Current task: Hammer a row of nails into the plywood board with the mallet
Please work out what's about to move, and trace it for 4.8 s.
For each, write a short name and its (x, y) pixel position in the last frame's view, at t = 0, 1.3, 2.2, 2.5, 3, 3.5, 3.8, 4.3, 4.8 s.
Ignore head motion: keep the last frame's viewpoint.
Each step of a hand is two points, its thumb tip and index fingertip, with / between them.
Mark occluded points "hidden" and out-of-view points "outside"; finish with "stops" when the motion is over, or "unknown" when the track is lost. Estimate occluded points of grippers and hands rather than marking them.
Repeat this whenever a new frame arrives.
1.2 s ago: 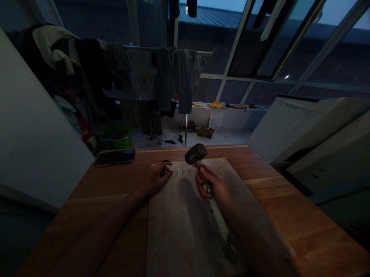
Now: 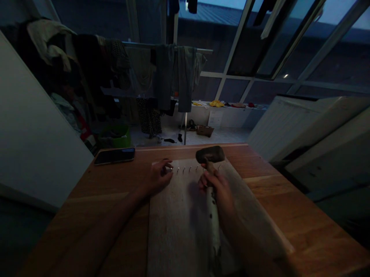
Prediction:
mallet with white handle: (212, 195) (280, 205) (280, 205) (203, 210) (224, 210) stops
plywood board: (200, 212) (255, 203) (194, 208) stops
left hand: (171, 173)/(173, 163) (225, 216)/(221, 179) (163, 180)/(157, 182) (161, 174)/(159, 171) (172, 165)/(168, 159) (175, 167)/(176, 166) (178, 166)/(180, 167) (182, 167)/(183, 168) (174, 180)/(177, 166)
right hand: (204, 171)/(202, 169) (320, 215)/(318, 209) (262, 220)/(247, 205) (219, 209)/(199, 204) (224, 168)/(215, 164) (207, 158)/(204, 153) (204, 162)/(200, 163) (193, 165)/(190, 168) (204, 176)/(198, 174)

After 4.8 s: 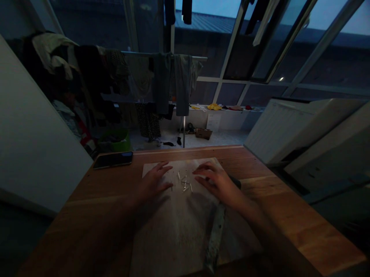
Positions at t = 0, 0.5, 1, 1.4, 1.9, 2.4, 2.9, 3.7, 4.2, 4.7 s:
mallet with white handle: (221, 211) (221, 211) (221, 211) (221, 211) (221, 211) (243, 222) (246, 216) (239, 197) (245, 215) (244, 215)
plywood board: (188, 211) (183, 209) (106, 226) (161, 215) (194, 214) (190, 211) stops
left hand: (170, 182)/(172, 168) (143, 226)/(145, 210) (45, 233)/(48, 229) (115, 224)/(120, 217) (159, 212)/(154, 223) (204, 187)/(205, 189) (214, 169)/(217, 171) (213, 172)/(217, 172) (192, 179)/(190, 177) (203, 173)/(206, 174)
right hand: (197, 177)/(192, 175) (245, 221)/(234, 206) (164, 251)/(156, 226) (221, 226)/(213, 209) (255, 226)/(247, 216) (234, 201)/(239, 192) (234, 192)/(229, 191) (224, 176)/(221, 178) (233, 191)/(229, 193) (232, 191)/(229, 190)

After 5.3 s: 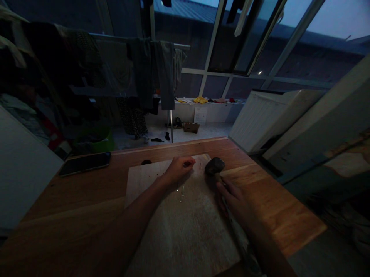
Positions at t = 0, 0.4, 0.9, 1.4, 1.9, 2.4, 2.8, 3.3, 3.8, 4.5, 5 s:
mallet with white handle: (228, 205) (217, 185) (214, 192) (218, 192) (216, 193) (214, 192) (205, 195) (210, 193) (211, 194) (209, 196) (206, 195)
left hand: (192, 165)/(196, 164) (192, 167)/(196, 167) (192, 168)/(196, 158) (178, 183)/(175, 179) (185, 167)/(188, 163) (184, 168)/(188, 167) (184, 170)/(188, 159) (179, 185)/(179, 179) (176, 172)/(180, 171) (174, 170)/(179, 172) (178, 171)/(178, 172)
right hand: (215, 182)/(213, 182) (207, 167)/(207, 170) (203, 174)/(201, 176) (208, 172)/(208, 178) (206, 173)/(207, 180) (204, 173)/(202, 174) (193, 174)/(189, 171) (198, 173)/(199, 178) (199, 173)/(201, 177) (197, 172)/(197, 176) (194, 169)/(192, 174)

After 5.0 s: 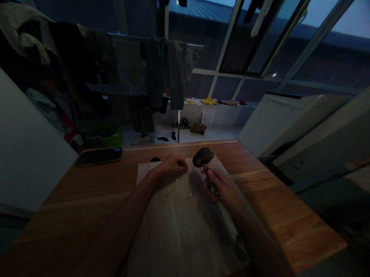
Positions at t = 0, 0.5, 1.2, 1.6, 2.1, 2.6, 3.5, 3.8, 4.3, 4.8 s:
mallet with white handle: (216, 197) (207, 199) (219, 195) (219, 195) (213, 195) (199, 197) (216, 189) (215, 191) (211, 194) (197, 199)
left hand: (186, 170)/(186, 171) (186, 170)/(187, 171) (192, 196)/(190, 202) (179, 167)/(183, 166) (177, 170)/(181, 168) (177, 170)/(182, 162) (197, 202)/(195, 203) (191, 193)/(195, 195) (171, 171)/(173, 170) (172, 171)/(174, 164)
right hand: (206, 170)/(201, 174) (196, 174)/(193, 179) (213, 168)/(208, 172) (212, 169)/(207, 172) (205, 169)/(200, 171) (189, 172)/(187, 177) (213, 165)/(208, 167) (209, 165)/(204, 167) (204, 167)/(200, 168) (187, 175)/(182, 175)

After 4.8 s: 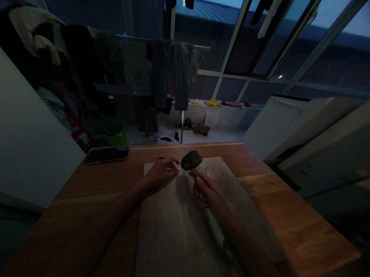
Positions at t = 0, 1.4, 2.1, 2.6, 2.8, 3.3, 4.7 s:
mallet with white handle: (204, 200) (208, 198) (204, 196) (192, 199) stops
small steel nail: (181, 184) (171, 171) stops
small steel nail: (173, 196) (173, 196) (173, 196) (173, 196) (173, 196) (173, 196) (164, 171)
left hand: (177, 171)/(180, 164) (163, 173)/(170, 176) (171, 172)/(173, 163) (171, 172)/(174, 166) (170, 172)/(173, 169) (171, 172)/(173, 169) (163, 171)/(165, 170)
right hand: (195, 176)/(189, 176) (199, 174)/(194, 174) (194, 169)/(189, 171) (182, 175)/(178, 176) (179, 177)/(175, 180) (179, 178)/(176, 180) (182, 176)/(177, 177)

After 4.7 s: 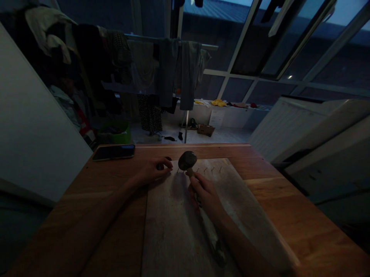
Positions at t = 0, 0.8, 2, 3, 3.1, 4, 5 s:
mallet with white handle: (198, 200) (193, 203) (203, 213) (203, 213) (203, 213) (232, 219) (233, 217)
plywood board: (200, 212) (200, 212) (203, 214) (249, 213) (232, 210) (200, 212) (200, 212)
left hand: (169, 170)/(171, 169) (170, 172)/(172, 167) (142, 221)/(158, 175) (212, 197)/(211, 182) (195, 194)/(196, 183) (178, 168)/(175, 162) (189, 170)/(190, 170)
right hand: (189, 176)/(184, 176) (181, 179)/(176, 181) (230, 211)/(223, 205) (319, 230)/(309, 225) (301, 231)/(293, 220) (245, 215)/(223, 209) (214, 166)/(206, 164)

